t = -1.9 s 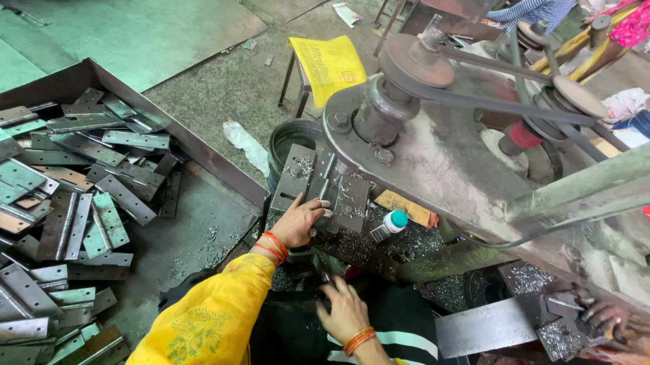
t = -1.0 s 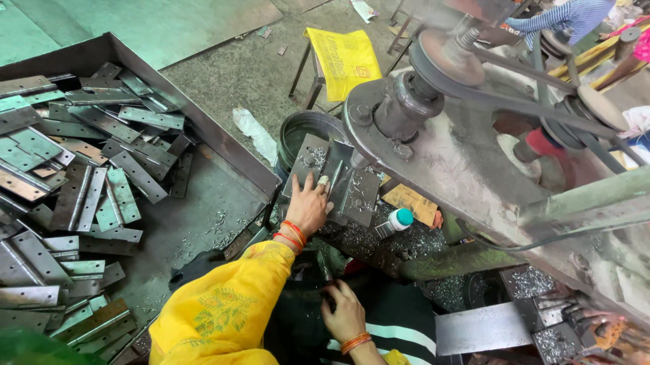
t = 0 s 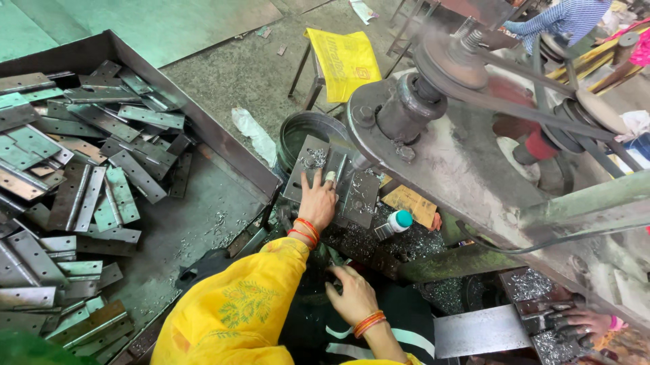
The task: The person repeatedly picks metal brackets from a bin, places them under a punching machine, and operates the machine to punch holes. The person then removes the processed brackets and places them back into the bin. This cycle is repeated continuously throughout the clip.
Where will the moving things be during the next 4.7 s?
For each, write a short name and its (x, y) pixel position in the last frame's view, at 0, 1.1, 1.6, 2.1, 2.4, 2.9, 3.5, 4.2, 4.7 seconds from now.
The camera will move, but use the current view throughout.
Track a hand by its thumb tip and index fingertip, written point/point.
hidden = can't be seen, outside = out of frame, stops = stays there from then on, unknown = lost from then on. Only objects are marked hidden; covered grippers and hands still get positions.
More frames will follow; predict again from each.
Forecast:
steel butt hinge: (338, 173) (347, 162) (335, 174) (331, 201) (335, 209) (355, 222) (330, 202) (332, 189) (333, 189)
bent metal machine lever: (331, 258) (323, 274) (323, 266) (324, 267) (322, 266) (324, 269) (322, 268) (320, 268) (325, 263)
left hand: (336, 196)/(332, 184) (338, 184)/(334, 166) (329, 203)/(322, 187) (312, 232)/(321, 207) (318, 228)/(324, 213) (332, 214)/(329, 204) (327, 228)/(326, 206) (327, 222)/(334, 195) (324, 221)/(321, 200)
right hand: (329, 287)/(331, 273) (321, 312)/(319, 300) (320, 298)/(323, 282) (320, 298)/(322, 284) (319, 300)/(322, 282) (357, 242)/(364, 231) (330, 241)/(332, 225) (320, 306)/(318, 285) (323, 297)/(326, 279)

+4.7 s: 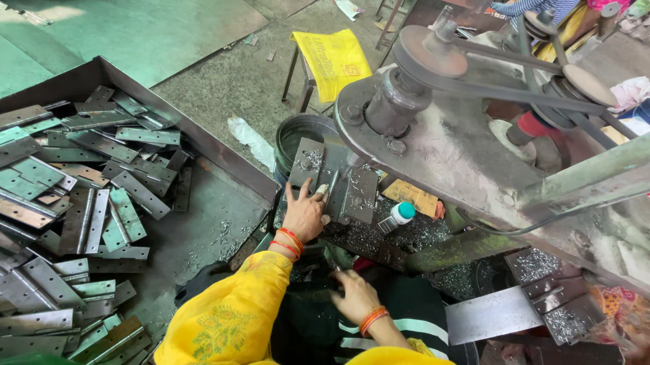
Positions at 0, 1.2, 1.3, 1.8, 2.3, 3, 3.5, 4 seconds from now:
steel butt hinge: (331, 189) (336, 173) (337, 171) (337, 168) (340, 156) (343, 166) stops
steel butt hinge: (122, 219) (122, 219) (122, 219) (122, 219) (122, 219) (122, 219) (130, 213) (178, 216)
left hand: (326, 220)/(322, 200) (334, 197)/(330, 183) (337, 193)/(333, 181) (333, 200)/(328, 186) (338, 188)/(331, 171) (300, 176)/(291, 160) (132, 230)/(101, 247) (181, 232)/(145, 226)
right hand: (332, 295)/(334, 277) (336, 287)/(336, 274) (338, 281)/(339, 268) (332, 303)/(329, 285) (337, 298)/(336, 280) (347, 280)/(347, 265) (342, 285)/(341, 273) (341, 285)/(340, 273)

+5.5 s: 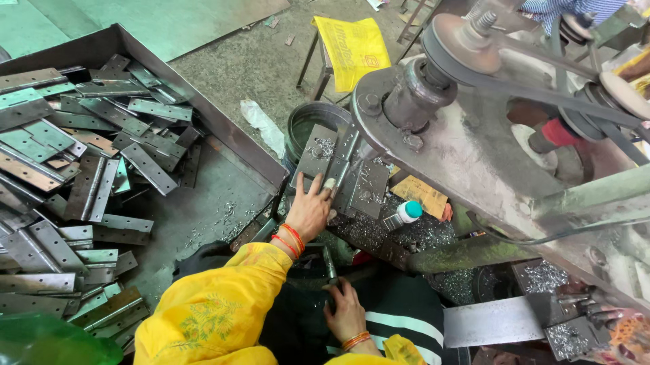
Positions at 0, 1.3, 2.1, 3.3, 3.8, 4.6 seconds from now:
steel butt hinge: (339, 179) (341, 161) (347, 152) (339, 175) (335, 188) (333, 207)
left hand: (330, 213)/(327, 195) (338, 186)/(334, 174) (341, 175)/(336, 156) (336, 199)/(328, 188) (321, 224)/(323, 203) (327, 218)/(325, 205)
right hand: (327, 306)/(326, 287) (326, 297)/(328, 281) (325, 299)/(328, 282) (329, 288)/(331, 275) (330, 287)/(331, 275) (329, 284)/(336, 260)

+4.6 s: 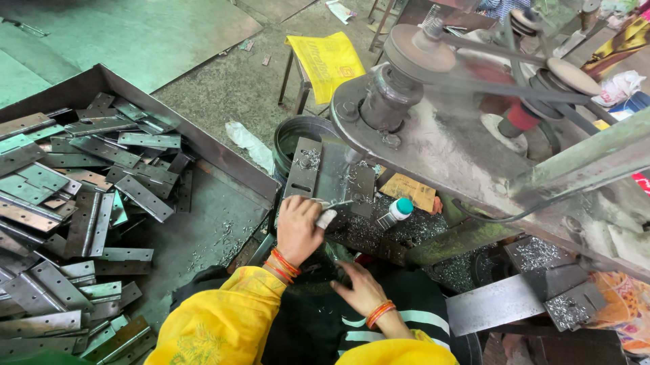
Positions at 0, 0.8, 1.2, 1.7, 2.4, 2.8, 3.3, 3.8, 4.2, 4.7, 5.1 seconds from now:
steel butt hinge: (327, 208) (328, 201) (324, 197) (330, 186) (329, 175) (334, 170) (334, 165) (337, 160) (338, 158) (339, 156) (337, 164)
left hand: (323, 219)/(320, 207) (313, 192)/(308, 182) (329, 227)/(320, 204) (327, 219)/(322, 197) (327, 200)/(323, 186) (333, 190)/(329, 180) (331, 199)/(324, 191) (335, 183)/(329, 171) (336, 179)/(330, 165) (339, 184)/(333, 170) (278, 173)/(265, 156)
right hand: (333, 284)/(338, 260) (337, 230)/(333, 215) (336, 248)/(338, 227) (332, 303)/(330, 281) (330, 300)/(326, 287) (340, 282)/(341, 268) (333, 298)/(333, 283) (336, 292)/(334, 276) (340, 294)/(340, 279) (340, 297)/(341, 280) (346, 275)/(346, 262)

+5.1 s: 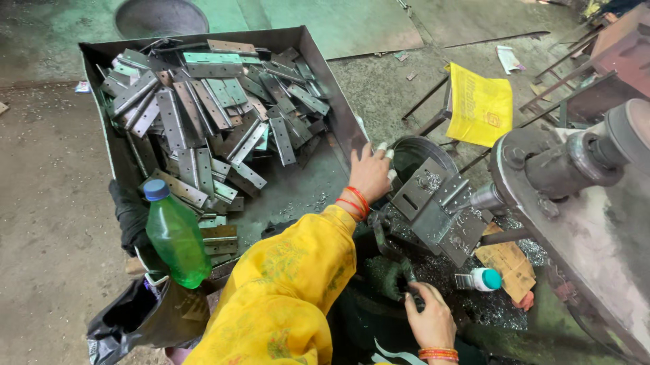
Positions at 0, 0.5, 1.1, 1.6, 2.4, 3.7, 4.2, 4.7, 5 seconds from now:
bent metal machine lever: (400, 264) (399, 261) (401, 274) (399, 271) (399, 262) (393, 262) (379, 255) (393, 255) (395, 260)
shiny open steel hinge: (232, 48) (232, 48) (232, 48) (246, 70) (255, 65) stops
left hand: (393, 173)/(389, 154) (238, 105)/(211, 89) (218, 97)/(191, 68) (232, 116)/(223, 101) (275, 133)/(270, 115) (317, 203)/(316, 180) unknown
right hand: (407, 293)/(411, 282) (409, 304)/(412, 291) (410, 312)/(415, 303) (406, 313)/(411, 303) (402, 301)/(405, 290) (386, 297)/(391, 287) (376, 284)/(374, 280) (381, 284)/(385, 278) (383, 288)/(388, 280)

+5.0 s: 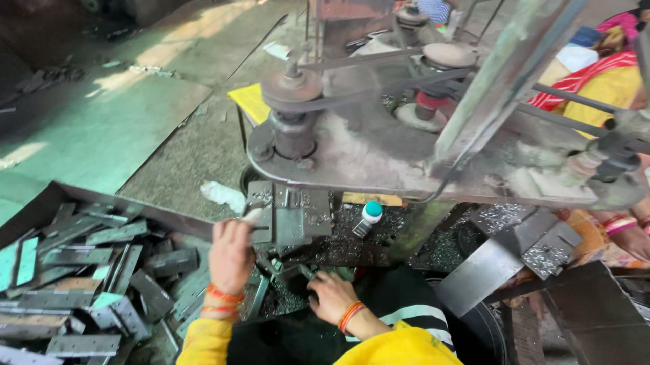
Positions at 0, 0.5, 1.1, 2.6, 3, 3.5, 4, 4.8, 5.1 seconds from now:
steel butt hinge: (254, 231) (290, 224) (290, 212) (292, 204) (292, 201) (294, 194) (293, 192) (295, 183) (292, 194)
bent metal machine lever: (302, 270) (306, 270) (316, 290) (313, 273) (318, 284) (316, 268) (318, 276) (323, 278) (316, 271)
left hand: (245, 250)/(248, 229) (289, 257)/(301, 231) (297, 246)/(296, 219) (296, 226)/(290, 222) (296, 223)/(288, 214) (298, 213)/(294, 207) (299, 217)/(291, 204) (300, 204)/(289, 189) (300, 222)/(289, 210)
right hand: (311, 299)/(312, 289) (313, 297)/(313, 285) (327, 328)/(323, 313) (320, 300)/(320, 288) (329, 319)/(322, 305) (324, 295)/(324, 280) (327, 307)/(323, 295) (334, 311)/(329, 298) (323, 300)/(321, 286)

